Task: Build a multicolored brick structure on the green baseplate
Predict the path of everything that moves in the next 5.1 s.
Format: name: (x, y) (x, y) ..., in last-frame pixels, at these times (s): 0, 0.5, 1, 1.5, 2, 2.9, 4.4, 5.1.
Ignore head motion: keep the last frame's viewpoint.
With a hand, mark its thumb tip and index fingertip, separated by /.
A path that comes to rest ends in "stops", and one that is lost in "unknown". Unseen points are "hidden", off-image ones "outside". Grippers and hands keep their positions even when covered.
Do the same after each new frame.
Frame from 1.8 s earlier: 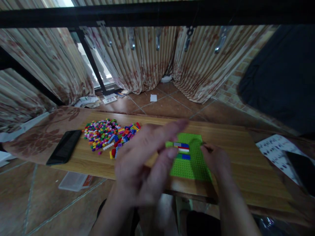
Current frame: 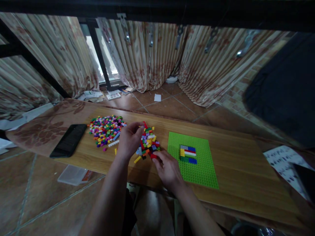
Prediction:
red toy brick: (153, 157) (184, 147) (186, 154) stops
left hand: (145, 128)/(146, 126) (163, 137)/(165, 136) (177, 153)/(180, 149) (178, 156)/(182, 152) (181, 157)/(186, 155) stops
right hand: (155, 159)/(151, 155) (185, 149)/(184, 149) (191, 153)/(188, 153) (190, 153)/(188, 154) (191, 152)/(188, 154) (190, 156)/(187, 154) (191, 152)/(187, 154) (191, 153)/(191, 156)

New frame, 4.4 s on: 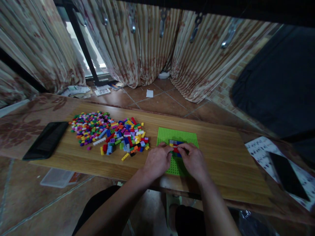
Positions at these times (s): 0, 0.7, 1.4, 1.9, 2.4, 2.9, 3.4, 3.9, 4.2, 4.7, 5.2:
left hand: (170, 154)/(174, 151) (169, 154)/(174, 152) (171, 155)/(175, 153) (171, 156)/(174, 154) (171, 157)/(174, 154) (170, 159)/(173, 153) stops

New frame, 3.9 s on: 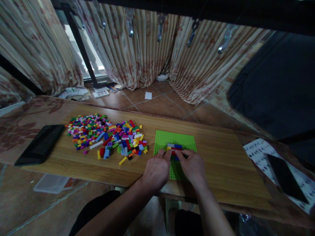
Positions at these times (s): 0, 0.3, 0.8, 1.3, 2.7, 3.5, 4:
left hand: (168, 162)/(171, 152) (168, 163)/(171, 155) (167, 164)/(173, 155) (168, 164)/(174, 155) (168, 159)/(171, 152) (175, 152)/(176, 156) (174, 153)/(172, 160)
right hand: (177, 150)/(177, 154) (177, 150)/(176, 154) (178, 151)/(176, 154) (178, 152)/(176, 154) (175, 154)/(171, 153) (173, 156)/(171, 149) (176, 157)/(171, 154)

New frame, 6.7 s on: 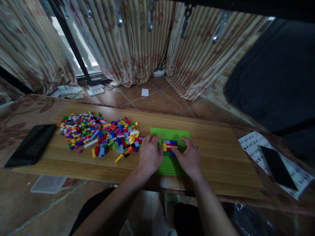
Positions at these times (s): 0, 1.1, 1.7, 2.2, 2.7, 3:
left hand: (161, 146)/(160, 139) (180, 161)/(174, 144) (182, 168)/(175, 145) (182, 166)/(174, 143) (179, 162)/(174, 142) (181, 163)/(175, 141)
right hand: (174, 147)/(181, 138) (190, 140)/(190, 137) (185, 141)/(185, 139) (185, 140)/(185, 137) (181, 139)/(180, 137) (179, 139)/(178, 136)

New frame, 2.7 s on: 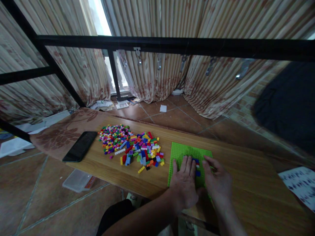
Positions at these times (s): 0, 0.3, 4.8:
right hand: (204, 160)/(203, 158) (203, 159)/(201, 156) (141, 177)/(140, 177)

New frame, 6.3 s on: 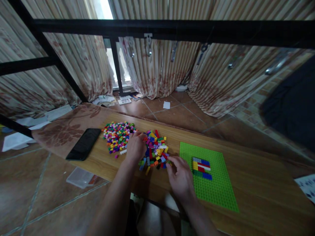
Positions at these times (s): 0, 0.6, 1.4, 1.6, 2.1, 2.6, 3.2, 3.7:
left hand: (143, 141)/(147, 138) (154, 147)/(156, 153) (141, 142)/(141, 142) (140, 145)/(143, 142) (136, 139)/(139, 132) (141, 136)/(140, 133) (183, 152)/(181, 147) (185, 153)/(183, 158)
right hand: (169, 164)/(166, 159) (170, 163)/(167, 159) (170, 164)/(167, 161) (170, 164)/(167, 161) (169, 164)/(166, 161) (170, 164)/(166, 161) (175, 158)/(176, 151) (175, 159)/(171, 158)

